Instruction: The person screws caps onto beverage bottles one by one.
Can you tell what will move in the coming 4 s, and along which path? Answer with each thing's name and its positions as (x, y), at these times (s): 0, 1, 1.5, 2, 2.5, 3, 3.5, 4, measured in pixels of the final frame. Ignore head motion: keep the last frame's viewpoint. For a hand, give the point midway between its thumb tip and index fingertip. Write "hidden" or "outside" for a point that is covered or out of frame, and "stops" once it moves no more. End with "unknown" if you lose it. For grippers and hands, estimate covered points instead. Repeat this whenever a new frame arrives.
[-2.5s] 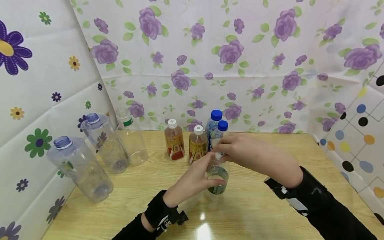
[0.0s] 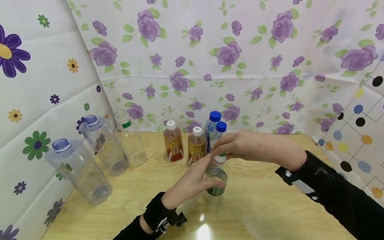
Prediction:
small clear bottle with green label: (216, 182) (217, 182) (217, 182) (217, 183) (216, 182) (213, 175) (199, 160) (199, 160)
white cap with green logo: (220, 157) (221, 159) (220, 159) (221, 159) (221, 155) (214, 148) (197, 136) (199, 137)
left hand: (220, 164) (220, 166) (221, 166) (220, 166) (221, 168) (214, 160) (199, 149) (198, 149)
right hand: (217, 158) (218, 158) (218, 160) (218, 160) (225, 159) (229, 171) (232, 172) (232, 174)

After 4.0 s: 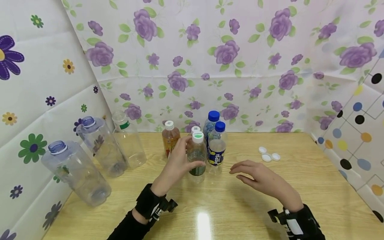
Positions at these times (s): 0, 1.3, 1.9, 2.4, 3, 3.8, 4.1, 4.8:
large clear bluish bottle: (79, 174) (79, 174) (76, 176) (120, 165) (209, 179) stops
left hand: (196, 149) (64, 138) (64, 146) (119, 142) (212, 163) stops
right hand: (231, 174) (229, 177) (229, 177) (230, 178) (231, 178) (254, 154) unknown

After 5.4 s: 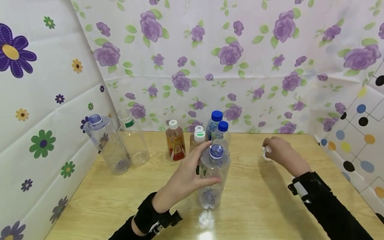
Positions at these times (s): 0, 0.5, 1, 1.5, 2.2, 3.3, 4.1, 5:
white cap with dark print: (267, 149) (239, 145) (224, 147) (217, 148) (217, 150) (216, 153) stops
right hand: (260, 150) (234, 145) (221, 148) (215, 152) (215, 154) (212, 155) (209, 154) (213, 154)

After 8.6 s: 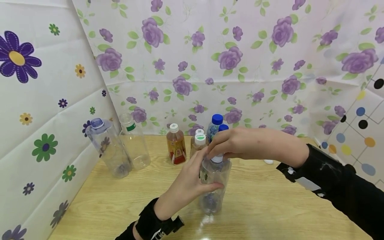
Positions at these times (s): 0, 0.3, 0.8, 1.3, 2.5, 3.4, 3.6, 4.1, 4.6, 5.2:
large clear bluish bottle: (214, 183) (215, 183) (215, 183) (215, 184) (161, 152) (173, 152) stops
white cap with dark print: (217, 158) (217, 158) (216, 159) (219, 157) (154, 122) (170, 126) stops
large clear bluish bottle: (110, 149) (110, 149) (110, 149) (110, 149) (110, 149) (110, 149) (110, 149) (110, 149) (109, 148) (138, 150)
left hand: (216, 163) (216, 163) (216, 164) (217, 165) (158, 135) (168, 137) (164, 136) (99, 117) (102, 130) (125, 130)
right hand: (213, 157) (213, 157) (213, 159) (216, 157) (236, 160) (233, 167) stops

